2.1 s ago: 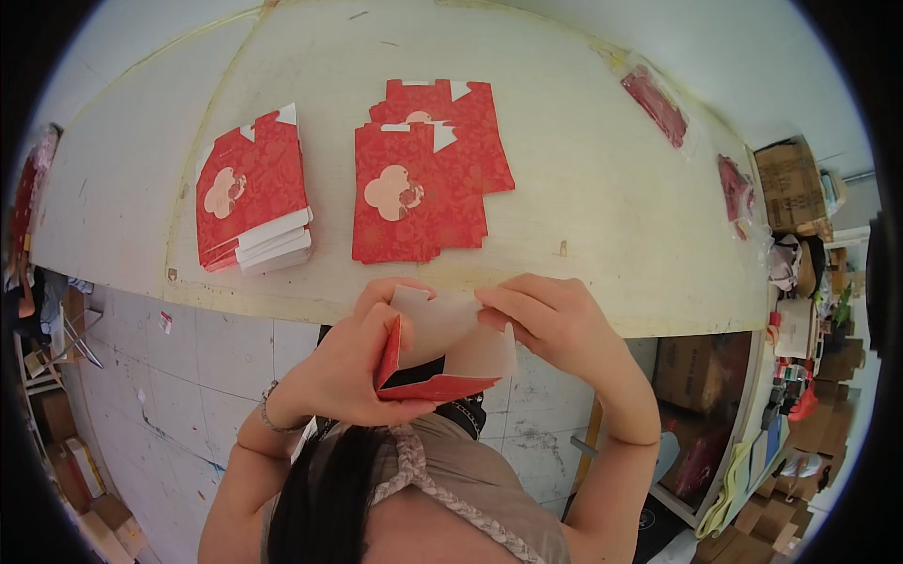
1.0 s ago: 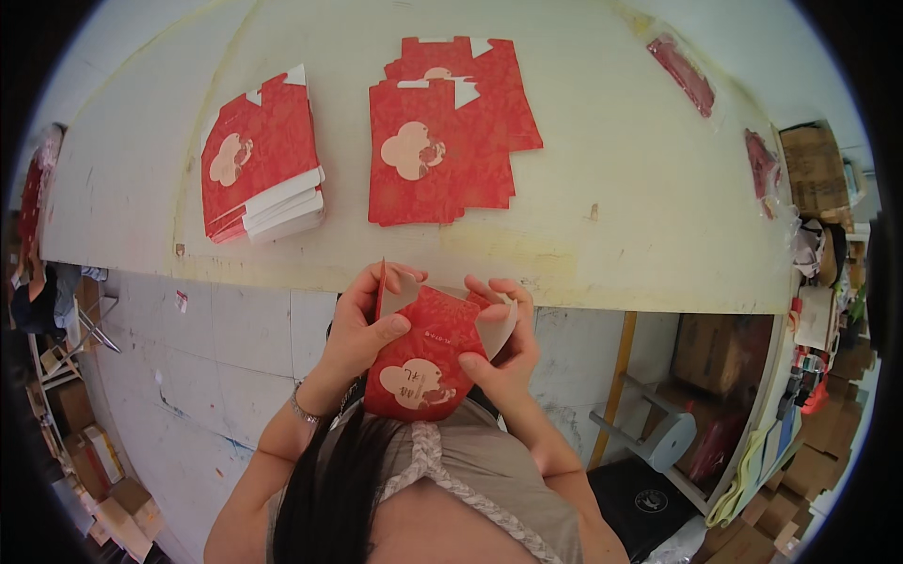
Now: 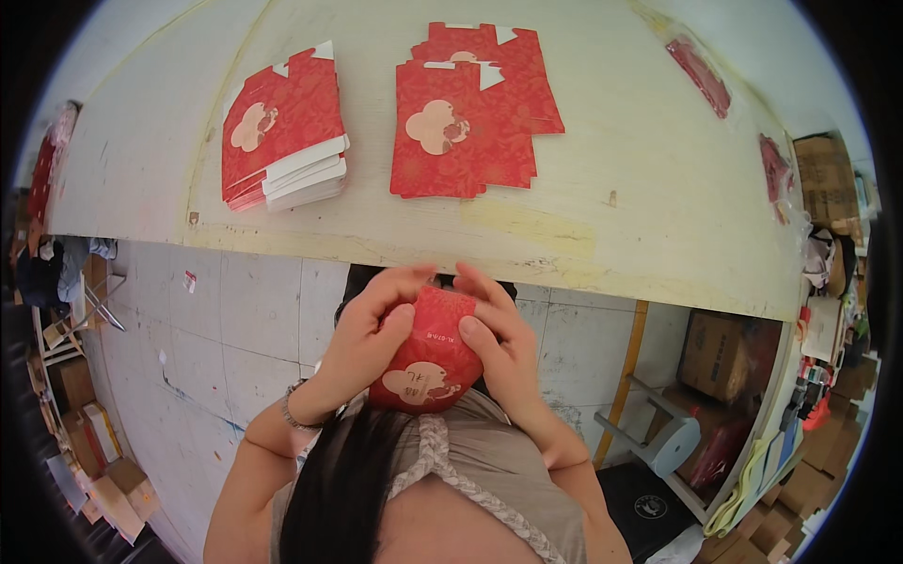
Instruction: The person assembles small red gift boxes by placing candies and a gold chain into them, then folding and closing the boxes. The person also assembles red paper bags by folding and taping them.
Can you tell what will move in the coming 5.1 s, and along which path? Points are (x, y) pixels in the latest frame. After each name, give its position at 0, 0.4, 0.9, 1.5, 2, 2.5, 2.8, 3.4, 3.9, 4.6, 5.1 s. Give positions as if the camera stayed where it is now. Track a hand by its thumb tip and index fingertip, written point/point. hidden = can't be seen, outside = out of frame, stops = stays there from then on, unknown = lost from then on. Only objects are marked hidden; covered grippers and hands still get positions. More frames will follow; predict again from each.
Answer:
red paper gift box: (429, 352) (397, 248) (527, 374) (511, 291) (487, 269) outside stops
red paper gift box: (460, 130) (460, 130) (460, 130) (460, 130) (460, 130) (466, 137) (482, 124) (445, 181) (422, 255) (434, 328) (438, 317)
left hand: (414, 312)/(433, 297) (363, 260)/(353, 197) (472, 442)/(487, 361) (482, 423)/(494, 350) (498, 399)/(500, 227) (459, 108)/(399, 70) (444, 129)/(402, 91) (326, 275)/(396, 170) (386, 270)/(385, 194) (412, 229)/(427, 220) (433, 273)/(440, 235)
right hand: (466, 328)/(453, 310) (524, 343)/(520, 308) (515, 330)/(489, 281) (510, 313)/(488, 270) (495, 310)/(477, 268) (503, 141)/(537, 120) (533, 128)/(561, 115) (447, 218)/(517, 102) (445, 267)/(499, 185) (515, 267)/(497, 269) (481, 254)/(455, 217)

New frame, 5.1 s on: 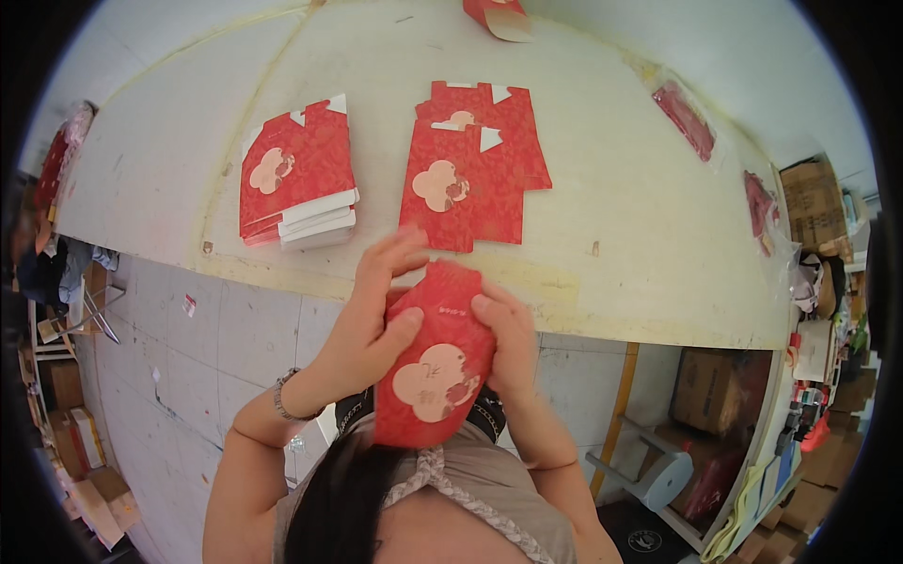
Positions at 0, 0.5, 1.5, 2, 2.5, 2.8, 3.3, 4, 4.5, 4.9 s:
red paper gift box: (435, 355) (436, 356) (437, 358) (448, 327) (499, 351) (517, 365) (510, 340) (436, 94) (405, 25) (405, 25)
red paper gift box: (463, 186) (463, 186) (463, 186) (463, 186) (463, 186) (463, 186) (463, 186) (463, 186) (445, 202) (445, 251)
left hand: (432, 317)/(439, 285) (423, 385)/(452, 322) (432, 386)/(454, 317) (441, 329)/(445, 281) (469, 426)/(486, 346) (482, 449)/(497, 382) (499, 420)/(505, 282) (428, 82)/(376, 69) (476, 260)/(445, 180) (414, 274)/(421, 239)
right hand: (473, 302)/(451, 268) (467, 382)/(478, 307) (448, 391)/(474, 327) (519, 336)/(529, 302) (481, 360)/(475, 322) (483, 340)/(474, 293) (476, 335)/(475, 276) (546, 215)/(559, 195) (478, 295)/(468, 251) (470, 267)/(520, 195)

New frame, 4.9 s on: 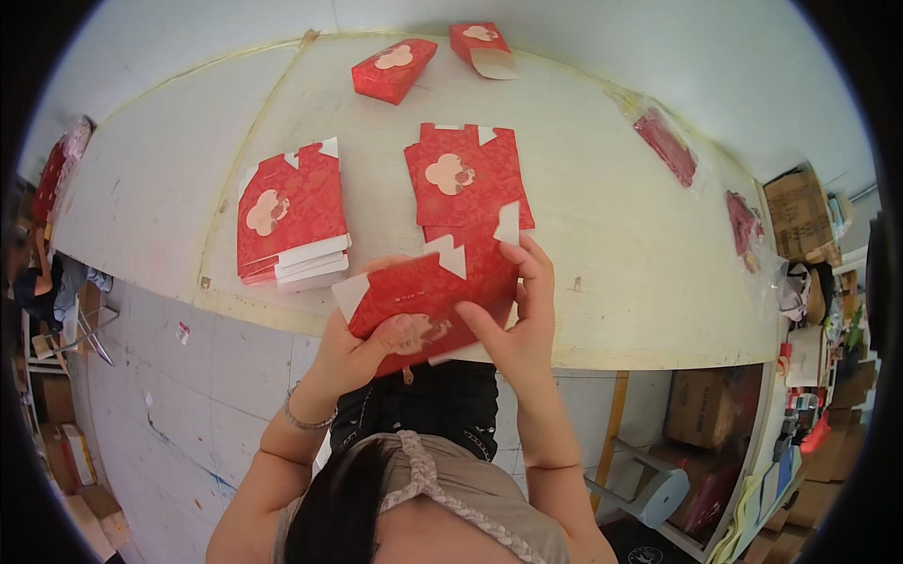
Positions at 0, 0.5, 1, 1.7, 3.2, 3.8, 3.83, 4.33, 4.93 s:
red paper gift box: (430, 299) (420, 348) (432, 400) (429, 409) (496, 390) (506, 363) (509, 362) (496, 357) (516, 267)
left hand: (403, 319)/(409, 285) (402, 368)/(383, 303) (411, 331)/(413, 329) (425, 398)/(444, 370) (469, 461)/(477, 405) (480, 427)/(502, 340) (483, 428)/(500, 331) (484, 415)/(474, 275) (465, 300)/(465, 248)
right hand: (455, 310)/(500, 242) (475, 371)/(508, 333) (488, 347)/(474, 344) (472, 376)/(451, 321) (458, 376)/(438, 341) (458, 375)/(441, 319) (460, 377)/(447, 317) (458, 371)/(457, 305) (497, 321)/(511, 310)

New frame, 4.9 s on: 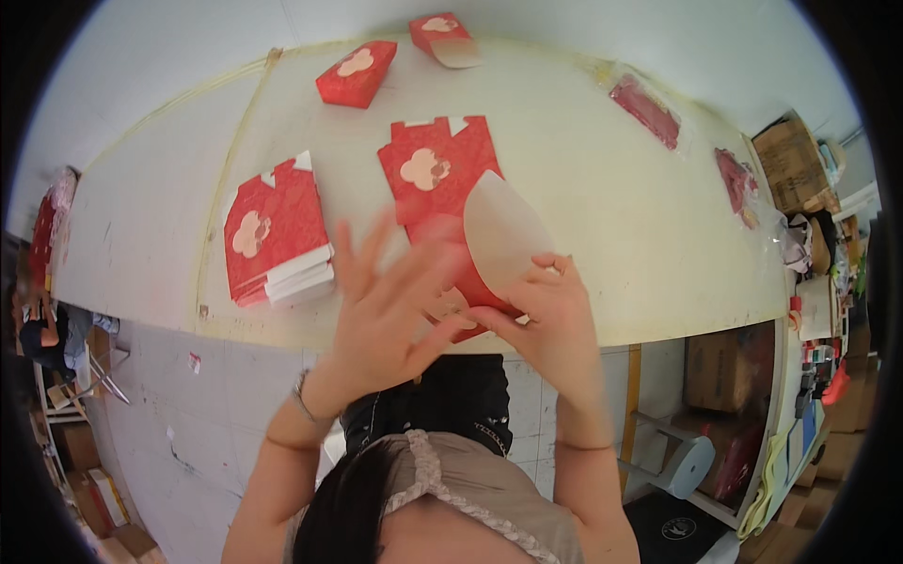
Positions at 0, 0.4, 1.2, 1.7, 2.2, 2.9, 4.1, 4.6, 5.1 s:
red paper gift box: (487, 254) (455, 300) (442, 298) (428, 288) (412, 297) (455, 301) (465, 382) (487, 348) (464, 371)
left hand: (442, 294)/(430, 242) (428, 298)/(438, 291) (416, 311)/(433, 304) (413, 349)/(422, 345) (412, 376)/(407, 388) (407, 259)/(409, 240) (453, 281)/(464, 281) (441, 290)/(455, 264) (443, 291)/(459, 277)
right hand: (479, 311)/(492, 297) (473, 328)/(479, 301) (460, 332)/(468, 320) (464, 354)/(459, 333) (471, 379)/(476, 367) (500, 273)/(505, 269) (489, 274)/(498, 271) (503, 266)/(508, 243) (486, 305)/(503, 305)

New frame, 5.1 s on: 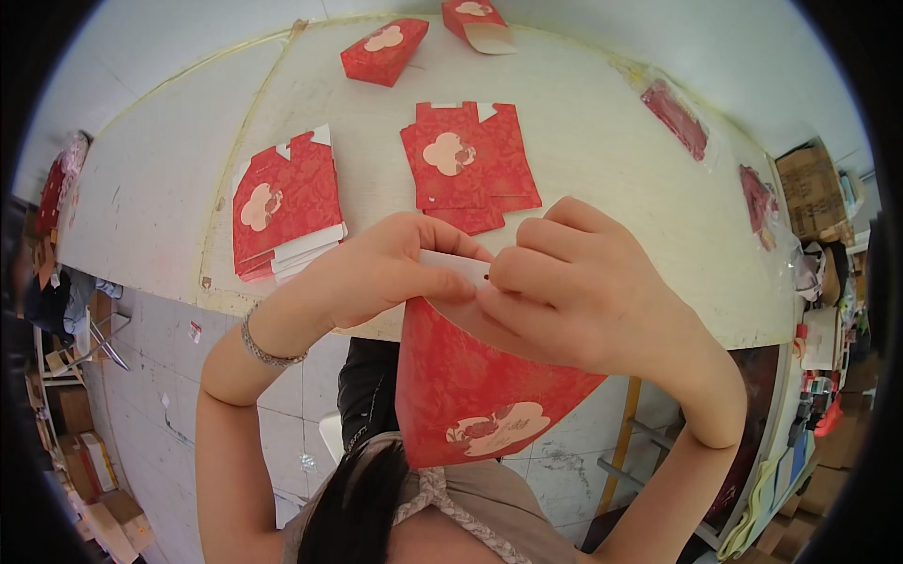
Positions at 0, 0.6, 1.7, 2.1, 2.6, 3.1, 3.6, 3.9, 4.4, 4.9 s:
red paper gift box: (384, 51) (384, 51) (455, 255) (447, 358) (451, 351) (482, 329) (473, 354) (467, 376) (471, 241) (447, 222)
red paper gift box: (480, 369) (483, 290) (608, 68) stops
left hand: (470, 285)/(487, 271) (452, 225)/(454, 206) (398, 224)/(387, 140) (420, 247)/(422, 258) (445, 263)/(451, 271) (443, 260)/(449, 257) (444, 281)/(454, 281) (450, 282)/(460, 280) (426, 212)/(426, 172) (440, 282)/(450, 281)
right hand: (515, 305)/(534, 307) (603, 249)/(594, 204) (463, 206)/(467, 201) (475, 269)/(484, 261) (497, 298)/(494, 285) (514, 259)/(520, 228) (512, 292)/(506, 279) (485, 310)/(498, 312) (519, 305)/(531, 280) (498, 301)/(506, 299)

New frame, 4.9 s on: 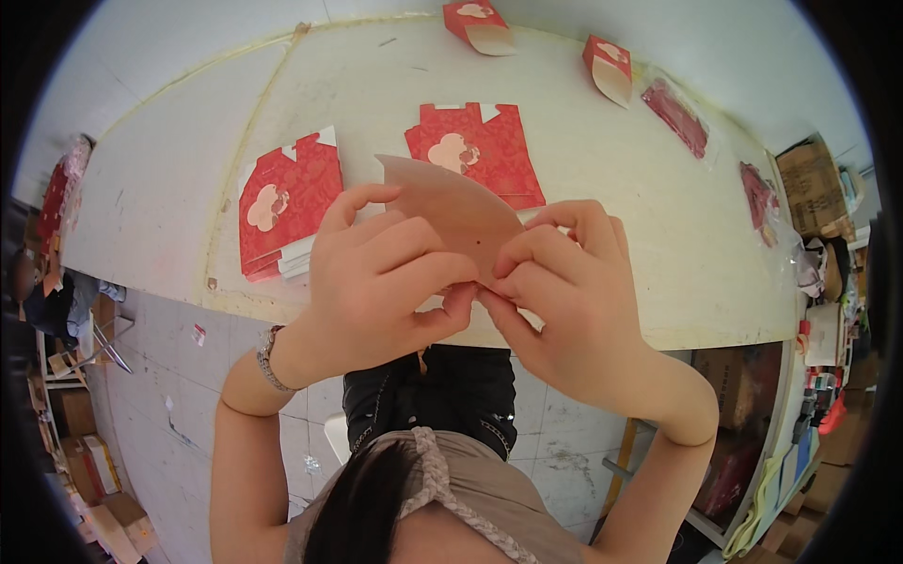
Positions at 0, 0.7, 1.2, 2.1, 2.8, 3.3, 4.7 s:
red paper gift box: (478, 27) (478, 27) (478, 27) (478, 27) (483, 14) (559, 125) (462, 391)
red paper gift box: (454, 219) (397, 282) (408, 286) (442, 248) (624, 85) stops
left hand: (448, 277)/(458, 275) (433, 370)/(441, 396) (430, 360)/(442, 380) (443, 324)/(459, 344) (475, 55)/(475, 52) (498, 159)/(509, 117) (478, 309)/(475, 324)
right hand: (506, 296)/(513, 292) (507, 369)/(481, 360) (481, 368)/(495, 347) (534, 312)/(536, 295) (618, 171)/(625, 151) (555, 161)/(583, 91) (515, 336)/(503, 320)

